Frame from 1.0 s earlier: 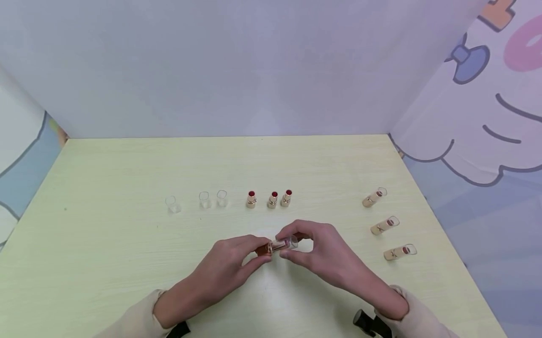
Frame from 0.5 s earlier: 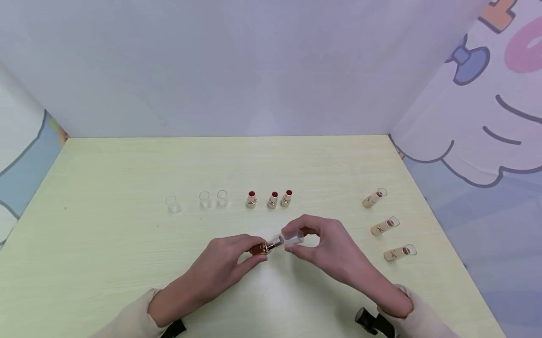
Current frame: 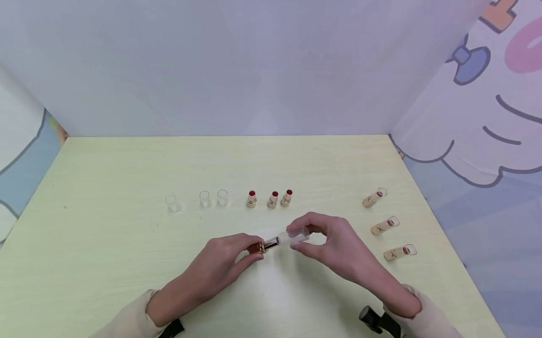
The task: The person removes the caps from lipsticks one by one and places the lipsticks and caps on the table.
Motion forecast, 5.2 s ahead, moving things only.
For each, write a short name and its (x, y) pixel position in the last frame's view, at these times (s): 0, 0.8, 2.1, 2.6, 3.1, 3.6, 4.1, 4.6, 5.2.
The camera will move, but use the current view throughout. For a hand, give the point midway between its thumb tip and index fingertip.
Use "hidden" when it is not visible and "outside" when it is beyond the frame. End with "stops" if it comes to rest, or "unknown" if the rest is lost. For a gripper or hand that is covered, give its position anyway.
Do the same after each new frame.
gold lipstick with red tip: (263, 246) (255, 241) (252, 235) (253, 232) (251, 227) (249, 225) stops
clear lipstick cap: (293, 236) (307, 199) (301, 199) stops
left hand: (262, 257) (253, 253) (250, 242) (251, 239) (251, 234) (248, 233) (246, 233) (245, 233) (235, 225)
right hand: (292, 242) (301, 205) (300, 200) (310, 199) (344, 189) (370, 187) (377, 194) (377, 197) (372, 194)

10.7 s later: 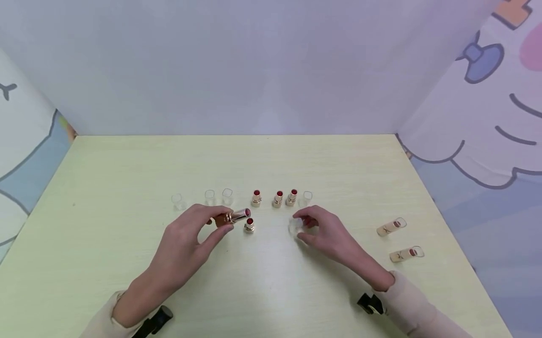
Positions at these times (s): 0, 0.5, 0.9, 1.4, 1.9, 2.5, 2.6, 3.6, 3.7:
gold lipstick with red tip: (388, 228) (388, 228) (388, 228) (388, 228) (388, 228) (388, 228) (388, 228) (360, 219) (352, 219)
clear lipstick cap: (398, 223) (398, 223) (398, 223) (398, 223) (398, 223) (398, 223) (402, 222) (375, 218) (368, 218)
left hand: (230, 224) (227, 224) (224, 221) (222, 227) (223, 227) (215, 226) (214, 225) (211, 220) (216, 222)
right hand: (297, 230) (315, 229) (344, 226) (378, 214) (397, 214) (396, 224) (396, 224) (372, 220) (364, 221)

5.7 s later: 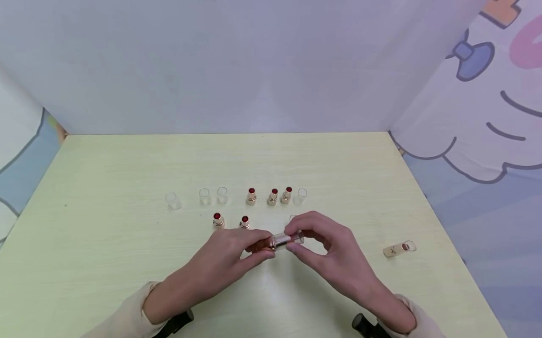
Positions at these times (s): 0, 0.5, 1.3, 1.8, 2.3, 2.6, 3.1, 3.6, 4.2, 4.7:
gold lipstick with red tip: (271, 243) (270, 243) (252, 237) (242, 233) (241, 233) (240, 231) (240, 231) (237, 228) (223, 219) (208, 212)
clear lipstick cap: (290, 239) (289, 240) (303, 220) (316, 210) (317, 214) (317, 215) (312, 217) stops
left hand: (274, 257) (271, 257) (250, 252) (240, 248) (240, 246) (239, 245) (237, 245) (235, 244) (222, 230) (209, 222)
right hand: (287, 246) (286, 246) (306, 224) (319, 213) (317, 217) (312, 218) (311, 222) stops

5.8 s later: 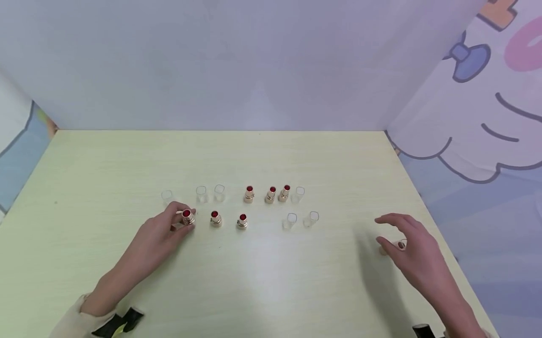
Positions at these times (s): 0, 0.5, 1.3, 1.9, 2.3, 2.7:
gold lipstick with red tip: (395, 247) (395, 247) (395, 247) (381, 237) (370, 232) (355, 229)
clear lipstick cap: (403, 244) (403, 244) (407, 245) (394, 235) (383, 232) (368, 230)
left hand: (187, 223) (192, 226) (189, 225) (186, 227) (168, 216) (186, 206)
right hand: (380, 234) (392, 245) (394, 246) (380, 237) (370, 234) (356, 233)

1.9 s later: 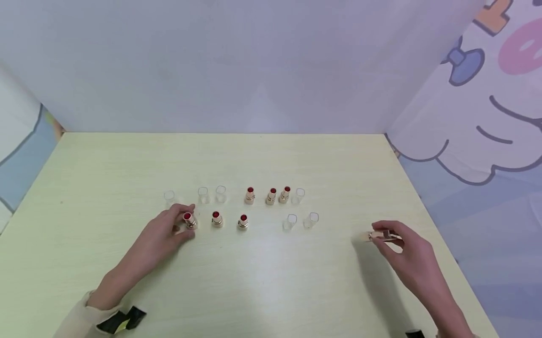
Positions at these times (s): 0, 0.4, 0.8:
gold lipstick with red tip: (373, 236) (361, 231) (346, 227)
clear lipstick cap: (388, 235) (377, 231) (361, 229)
left hand: (189, 226) (173, 216) (189, 206)
right hand: (376, 237) (365, 234) (351, 232)

